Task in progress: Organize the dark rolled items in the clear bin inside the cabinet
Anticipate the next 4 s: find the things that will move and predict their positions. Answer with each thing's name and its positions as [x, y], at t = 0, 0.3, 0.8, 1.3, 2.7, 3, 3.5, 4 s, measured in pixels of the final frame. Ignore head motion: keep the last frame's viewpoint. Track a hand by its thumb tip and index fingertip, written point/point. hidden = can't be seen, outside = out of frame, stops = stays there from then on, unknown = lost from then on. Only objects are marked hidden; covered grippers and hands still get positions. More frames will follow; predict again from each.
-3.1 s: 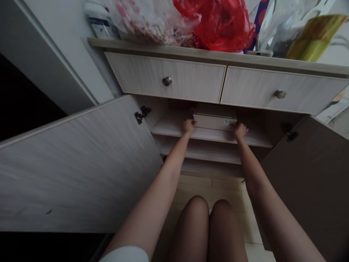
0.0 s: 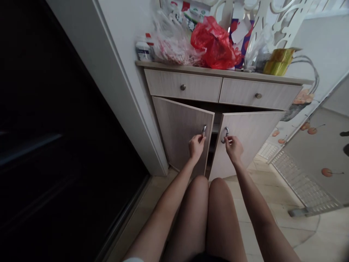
left hand: [204, 138]/[204, 138] [209, 131]/[209, 131] [211, 127]/[211, 127] [212, 125]/[211, 126] [209, 123]/[207, 121] [198, 131]/[200, 124] [207, 129]/[207, 124] [209, 126]/[211, 127]
right hand: [227, 137]/[226, 140] [222, 130]/[222, 132] [220, 126]/[220, 128] [219, 124]/[220, 126] [224, 123]/[225, 121] [229, 134]/[230, 124] [222, 129]/[223, 123] unknown

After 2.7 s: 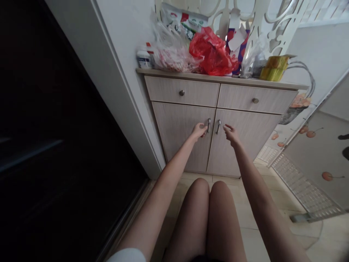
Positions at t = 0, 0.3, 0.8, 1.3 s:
left hand: [207, 128]/[206, 125] [197, 136]/[198, 128] [206, 133]/[205, 128] [208, 130]/[209, 131]
right hand: [222, 127]/[224, 126] [227, 138]/[227, 129] [220, 133]/[222, 128] unknown

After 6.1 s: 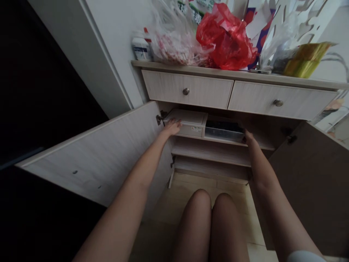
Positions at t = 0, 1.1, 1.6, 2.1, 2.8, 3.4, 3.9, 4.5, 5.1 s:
light wood cabinet door (left-hinged): [109, 160] [109, 160] [109, 160] [109, 160] [109, 160] [109, 160] [109, 160] [109, 160] [130, 162]
dark plaid rolled umbrella: [224, 130] [219, 129] [218, 128] [218, 127] [250, 119] [253, 128] [256, 136] stops
left hand: [181, 124]/[180, 121] [181, 125]/[180, 121] [181, 125]/[180, 121] [181, 125]/[180, 121] [181, 125]/[180, 121] [181, 125]/[180, 121] [181, 125]/[180, 121] [173, 134]/[174, 125] unknown

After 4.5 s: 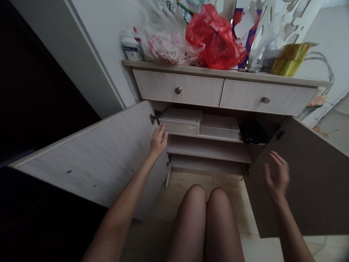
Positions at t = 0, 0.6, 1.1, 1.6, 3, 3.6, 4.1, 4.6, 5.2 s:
light wood cabinet door (left-hinged): [104, 159] [125, 161] [137, 162] [171, 152] [181, 138] [181, 139] stops
light wood cabinet door (right-hinged): [300, 178] [292, 178] [287, 178] [261, 160] [250, 145] [250, 146] [251, 148] stops

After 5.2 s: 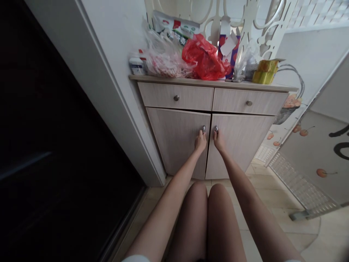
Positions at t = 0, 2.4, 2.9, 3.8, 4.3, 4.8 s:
light wood cabinet door (left-hinged): [180, 142] [118, 160] stops
light wood cabinet door (right-hinged): [240, 145] [287, 166] stops
clear plastic bin: [214, 131] [214, 131] [214, 129] [217, 142] [211, 175] [209, 177]
left hand: [204, 134]/[205, 134] [102, 182]/[98, 172] [200, 129]/[201, 130] [196, 148]/[198, 149] [186, 183]/[188, 185] [187, 172]/[185, 166]
right hand: [215, 131]/[214, 134] [311, 172]/[310, 164] [229, 133]/[228, 131] [240, 152]/[239, 154] [237, 185]/[236, 188] [234, 188]/[234, 190]

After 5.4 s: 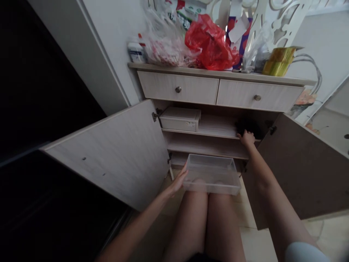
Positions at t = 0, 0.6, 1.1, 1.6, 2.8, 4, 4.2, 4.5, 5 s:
dark plaid rolled umbrella: [242, 129] [237, 128] [239, 127] [212, 170] [208, 167] stops
navy rolled umbrella: [251, 128] [251, 128] [251, 128] [251, 128] [250, 128] [230, 145] [219, 166] [214, 179] [209, 177]
right hand: [240, 134]/[245, 132] [236, 135]/[245, 133] [244, 135]/[247, 135] [231, 169]/[227, 166] [248, 136]/[251, 134] [243, 150]/[243, 146] [239, 167]/[237, 162] [234, 178]/[229, 171] [229, 179]/[224, 173]

